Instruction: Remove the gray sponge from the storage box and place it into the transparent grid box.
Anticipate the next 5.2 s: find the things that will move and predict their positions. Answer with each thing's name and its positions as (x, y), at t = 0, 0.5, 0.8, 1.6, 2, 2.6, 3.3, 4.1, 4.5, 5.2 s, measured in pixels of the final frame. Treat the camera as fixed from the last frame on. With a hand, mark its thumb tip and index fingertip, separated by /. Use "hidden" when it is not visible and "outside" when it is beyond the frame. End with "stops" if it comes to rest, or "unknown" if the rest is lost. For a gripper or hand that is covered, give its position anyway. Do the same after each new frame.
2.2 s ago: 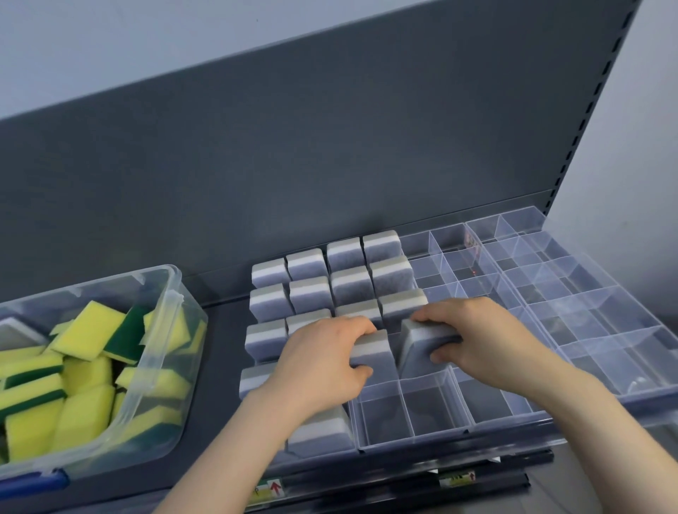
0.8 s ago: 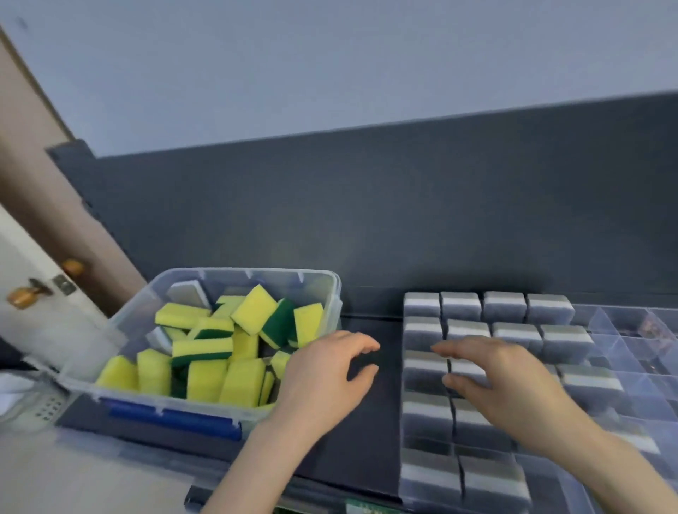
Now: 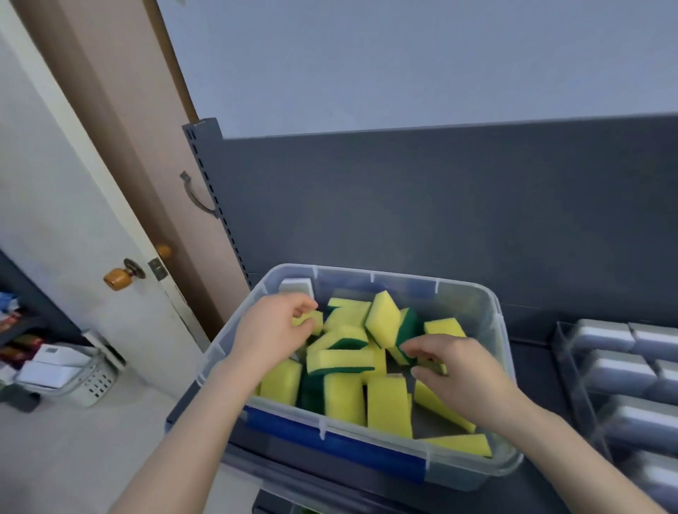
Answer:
gray sponge: (296, 288) (307, 293) (309, 288) (326, 305) (261, 282) (246, 284) (243, 279) (270, 294) (300, 290) (570, 315)
gray sponge: (280, 348) (280, 348) (280, 348) (280, 348) (280, 348) (274, 346) (334, 293) (356, 347) (398, 311) outside
left hand: (312, 319)/(317, 307) (295, 291)/(303, 274) (298, 293)/(301, 279) (316, 290)/(310, 255) (253, 281)/(239, 258) (236, 278)/(218, 261) (233, 278)/(216, 262) (265, 292)/(254, 270) (296, 287)/(287, 263) (561, 311)/(552, 274)
right hand: (412, 368)/(398, 347) (362, 336)/(348, 313) (362, 341)/(350, 318) (326, 310)/(324, 279) (293, 332)/(280, 321) (278, 324)/(283, 326) (343, 304)/(343, 283) (363, 344)/(355, 332) (397, 307)/(381, 279) outside

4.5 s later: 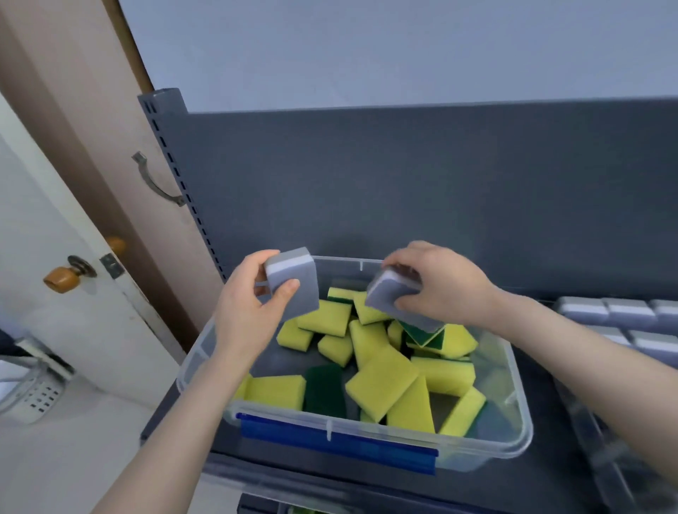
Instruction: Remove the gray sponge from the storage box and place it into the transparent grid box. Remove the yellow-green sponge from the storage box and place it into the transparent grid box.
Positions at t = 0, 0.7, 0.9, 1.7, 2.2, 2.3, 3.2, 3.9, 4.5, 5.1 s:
gray sponge: (293, 283) (593, 297) outside outside outside outside outside outside outside outside
gray sponge: (400, 300) outside outside outside outside outside outside outside hidden hidden
left hand: (291, 280)/(278, 255) (578, 294)/(570, 257) outside/(670, 289) outside outside outside outside outside (637, 421)/(597, 375) (342, 405)/(333, 369)
right hand: (400, 296)/(381, 267) (677, 325)/outside outside outside outside outside outside outside outside (501, 427)/(481, 377)

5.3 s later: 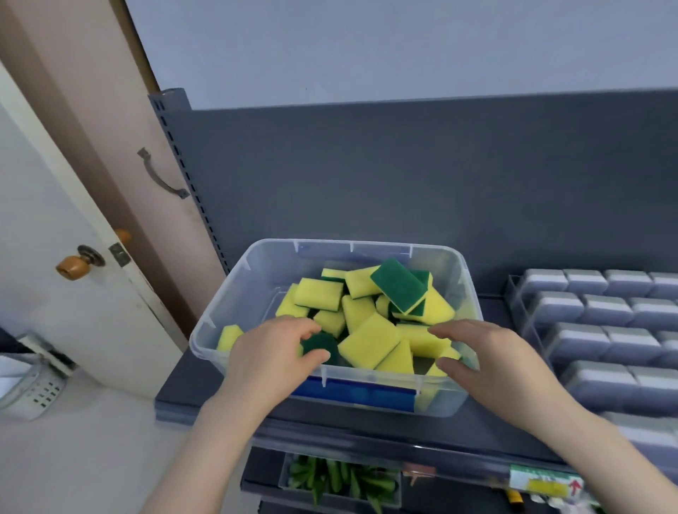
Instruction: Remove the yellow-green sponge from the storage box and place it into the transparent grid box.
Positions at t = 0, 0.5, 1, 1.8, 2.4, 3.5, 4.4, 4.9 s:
yellow-green sponge: (370, 341) (376, 342) (359, 313) (302, 265) (384, 291) outside outside outside
yellow-green sponge: (399, 285) (399, 285) (399, 283) (397, 270) (464, 336) outside outside outside
left hand: (329, 348)/(324, 324) (384, 345)/(381, 313) (354, 322)/(357, 302) (301, 274)/(289, 259) (381, 300)/(372, 280) outside outside outside
right hand: (437, 358)/(424, 325) (412, 310)/(405, 284) (414, 287)/(406, 262) (380, 278)/(384, 254) (472, 281)/(461, 302) outside outside outside

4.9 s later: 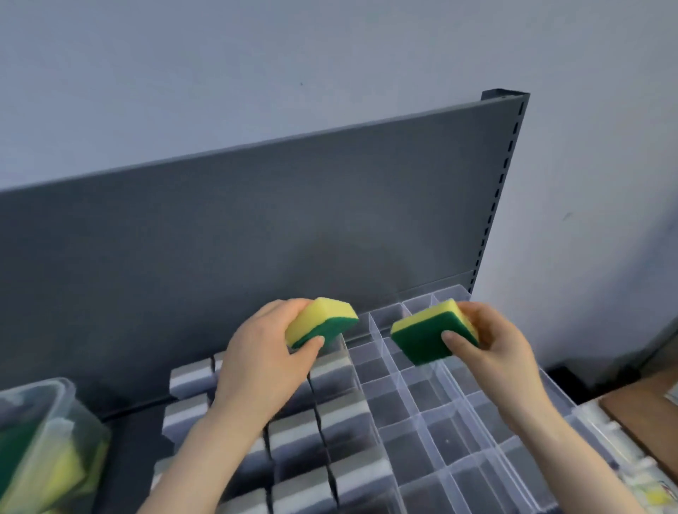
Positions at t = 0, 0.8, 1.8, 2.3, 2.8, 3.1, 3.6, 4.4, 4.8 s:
yellow-green sponge: (322, 322) (365, 321) (367, 330) stops
yellow-green sponge: (432, 332) (409, 304) (392, 322) stops
left hand: (318, 338)/(318, 303) (354, 324)/(355, 305) (363, 335)/(357, 329) (354, 324)/(349, 293) (101, 497)/(76, 491) outside outside outside outside
right hand: (443, 336)/(446, 311) (415, 307)/(405, 287) (394, 326)/(385, 316) (384, 314)/(365, 281) (250, 403)/(232, 372) outside/(79, 481) outside outside outside/(20, 434)

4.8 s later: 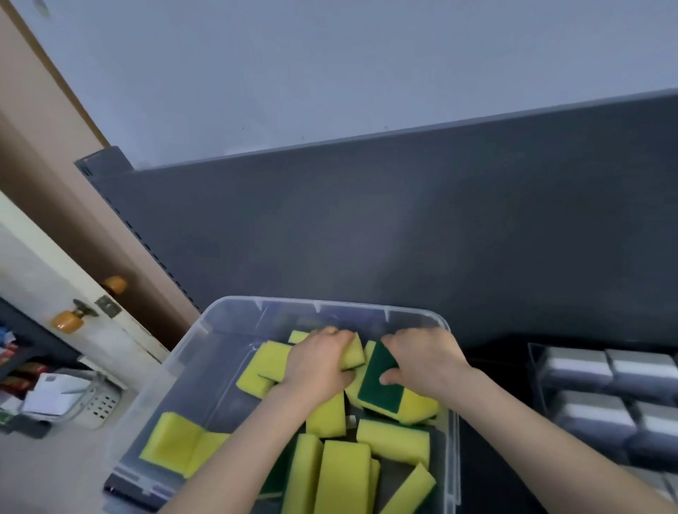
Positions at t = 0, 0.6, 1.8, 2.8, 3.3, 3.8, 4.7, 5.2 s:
yellow-green sponge: (350, 351) (327, 336) (350, 328) outside outside outside outside outside
yellow-green sponge: (382, 378) (384, 377) (474, 431) hidden hidden outside outside outside
left hand: (353, 370)/(354, 330) (333, 339)/(320, 311) (358, 342)/(354, 310) outside outside outside outside outside
right hand: (378, 372)/(391, 346) (376, 376)/(379, 331) (482, 436)/(504, 409) unknown

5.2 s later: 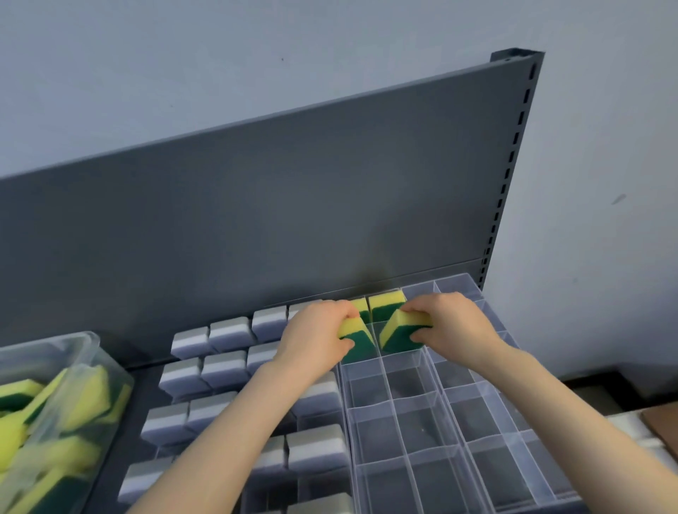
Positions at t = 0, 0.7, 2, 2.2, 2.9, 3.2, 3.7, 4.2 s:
yellow-green sponge: (357, 339) (367, 346) (342, 377) (337, 383) hidden hidden hidden hidden
yellow-green sponge: (404, 330) (390, 340) (399, 342) (399, 342) hidden hidden hidden hidden
yellow-green sponge: (34, 411) (34, 411) (34, 411) (34, 411) (34, 411) (34, 411) (34, 411) (9, 422)
left hand: (354, 337)/(359, 310) (362, 351)/(369, 326) (184, 430)/(178, 397) (63, 502)/(57, 470) outside outside outside outside
right hand: (412, 331)/(399, 303) (404, 337)/(390, 333) (281, 383)/(267, 351) (200, 428)/(189, 395) outside outside outside (0, 423)/outside

